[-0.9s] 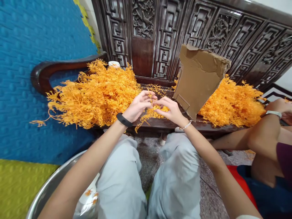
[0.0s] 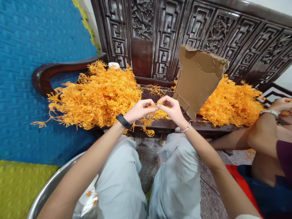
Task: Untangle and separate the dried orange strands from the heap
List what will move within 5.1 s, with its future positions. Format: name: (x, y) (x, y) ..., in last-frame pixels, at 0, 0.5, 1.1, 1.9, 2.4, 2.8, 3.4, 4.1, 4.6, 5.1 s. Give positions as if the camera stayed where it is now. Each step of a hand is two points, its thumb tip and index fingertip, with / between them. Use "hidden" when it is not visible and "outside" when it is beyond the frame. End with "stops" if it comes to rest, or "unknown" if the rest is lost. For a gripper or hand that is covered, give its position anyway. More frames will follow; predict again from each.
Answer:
branching orange strand: (146, 120) (146, 120) (149, 130) (146, 129) (144, 129) (142, 126) (151, 123) (149, 116) (145, 113) (140, 118)
small orange tuft: hidden hidden hidden hidden (159, 108) (163, 96) (167, 107) hidden hidden hidden
left hand: (160, 109)/(156, 110) (159, 107)/(156, 107) (158, 105)/(157, 106) (155, 107)/(154, 107) (150, 109)/(149, 110) (145, 96)/(146, 97) (145, 99)/(151, 100) (143, 99)/(149, 97) (147, 104)/(149, 99) (154, 107)/(149, 106)
right hand: (156, 106)/(160, 105) (158, 105)/(160, 105) (162, 103)/(161, 105) (163, 107)/(161, 107) (163, 110)/(162, 108) (164, 97)/(165, 97) (165, 109)/(166, 107) (163, 98)/(157, 100) (155, 106)/(154, 102) (153, 107)/(157, 107)

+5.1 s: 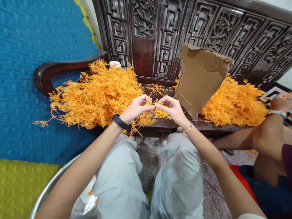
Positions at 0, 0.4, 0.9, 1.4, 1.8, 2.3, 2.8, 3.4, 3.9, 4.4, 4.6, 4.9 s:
branching orange strand: (143, 118) (147, 118) (140, 121) (150, 125) (150, 130) (148, 132) (141, 123) (143, 121) (144, 121) (143, 119) (143, 120) (143, 125)
small orange tuft: hidden hidden hidden hidden hidden (176, 105) (167, 106) hidden hidden hidden hidden hidden
left hand: (158, 107)/(152, 105) (159, 105)/(157, 111) (160, 109)/(156, 114) (162, 114)/(158, 118) (157, 130)/(152, 130) (140, 113)/(135, 121) (149, 102)/(148, 110) (152, 96)/(154, 107) (154, 95)/(158, 107) (144, 89)/(156, 97) (148, 93)/(156, 100) (154, 105)/(154, 110)
right hand: (156, 106)/(160, 106) (158, 105)/(161, 105) (159, 111)/(160, 110) (164, 116)/(163, 114) (161, 130)/(161, 125) (175, 108)/(175, 107) (166, 108)/(165, 106) (173, 111)/(171, 108) (160, 104)/(157, 99) (148, 113)/(151, 109) (152, 111)/(155, 111) (155, 110)/(157, 108)

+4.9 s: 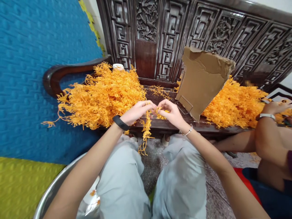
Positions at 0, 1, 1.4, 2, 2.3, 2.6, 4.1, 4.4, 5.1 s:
branching orange strand: (146, 125) (146, 124) (148, 122) (149, 121) (145, 123) (142, 123) (141, 122) (143, 123) (145, 121)
small orange tuft: hidden hidden hidden hidden hidden hidden (171, 101) (171, 106) (172, 108)
left hand: (157, 106)/(157, 111) (158, 112)/(156, 113) (161, 111)/(158, 111) (162, 109)/(159, 108) (161, 109)/(159, 110) (159, 109)/(156, 113) (155, 108)/(153, 111) (155, 106)/(154, 109) (153, 103)/(156, 103)
right hand: (158, 111)/(159, 109) (157, 110)/(158, 109) (159, 108)/(159, 106) (159, 108)/(162, 108) (160, 109)/(162, 109) (160, 113)/(161, 113) (171, 101)/(173, 100) (170, 106)/(171, 107) (174, 109)/(171, 107)

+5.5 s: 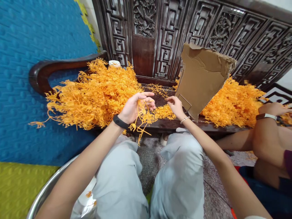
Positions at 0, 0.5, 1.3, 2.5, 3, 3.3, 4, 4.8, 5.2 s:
branching orange strand: (143, 118) (146, 117) (153, 126) (149, 120) (153, 116) (152, 117) (165, 132) (158, 134) (159, 134)
left hand: (147, 97)/(154, 96) (150, 95)/(159, 96) (155, 102)/(156, 101) (157, 110)/(156, 111) (157, 109)/(156, 110) (156, 113)/(154, 114) (161, 106)/(156, 114) (162, 108)/(156, 113) (162, 108)/(156, 114)
right hand: (169, 103)/(167, 101) (152, 114)/(152, 114) (160, 106)/(162, 103) (159, 110)/(159, 104) (156, 109)/(157, 106) (156, 112)/(159, 111) (166, 107)/(169, 109) (170, 107)/(173, 108) (171, 107)/(173, 107)

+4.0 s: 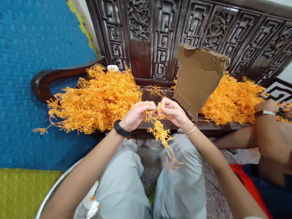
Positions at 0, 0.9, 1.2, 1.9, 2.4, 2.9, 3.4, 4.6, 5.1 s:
branching orange strand: (161, 133) (154, 135) (155, 135) (153, 137) (157, 123) (148, 124) (152, 123) (148, 120) (145, 128)
small orange tuft: hidden hidden hidden (173, 99) (160, 103) (168, 108) (162, 109) hidden hidden
left hand: (156, 108)/(152, 115) (157, 109)/(151, 114) (157, 110)/(151, 116) (156, 106)/(148, 115) (155, 102)/(151, 110) (152, 109)/(149, 114) (155, 106)/(152, 112) (151, 104)/(150, 105) (155, 119)/(154, 115)
right hand: (161, 108)/(165, 110) (164, 108)/(168, 109) (165, 108)/(169, 108) (174, 97)/(173, 102) (158, 102)/(159, 104) (168, 109)/(168, 108) (161, 112)/(161, 109) (165, 96)/(156, 102) (152, 116)/(153, 109)

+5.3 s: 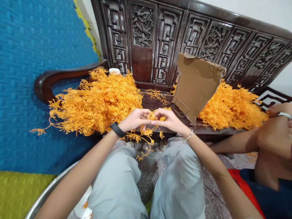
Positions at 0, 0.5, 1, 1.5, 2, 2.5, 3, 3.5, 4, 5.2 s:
branching orange strand: (145, 133) (144, 131) (142, 131) (142, 128) (146, 131) (152, 133) (152, 140) (158, 122) (142, 134) (146, 136)
left hand: (156, 123)/(153, 120) (154, 114)/(151, 116) (155, 111)/(149, 117) (159, 117)/(158, 115) (159, 107)/(155, 112) (159, 109)/(156, 110) (160, 115)/(155, 120) (158, 113)/(157, 115) (156, 117)/(153, 122) (151, 112)/(142, 119)
right hand: (152, 123)/(154, 119) (156, 113)/(158, 110) (153, 117)/(156, 114) (157, 112)/(160, 114) (163, 105)/(163, 106) (160, 108)/(161, 107) (160, 109)/(161, 109) (158, 112)/(159, 111) (154, 120)/(156, 120) (167, 117)/(168, 118)

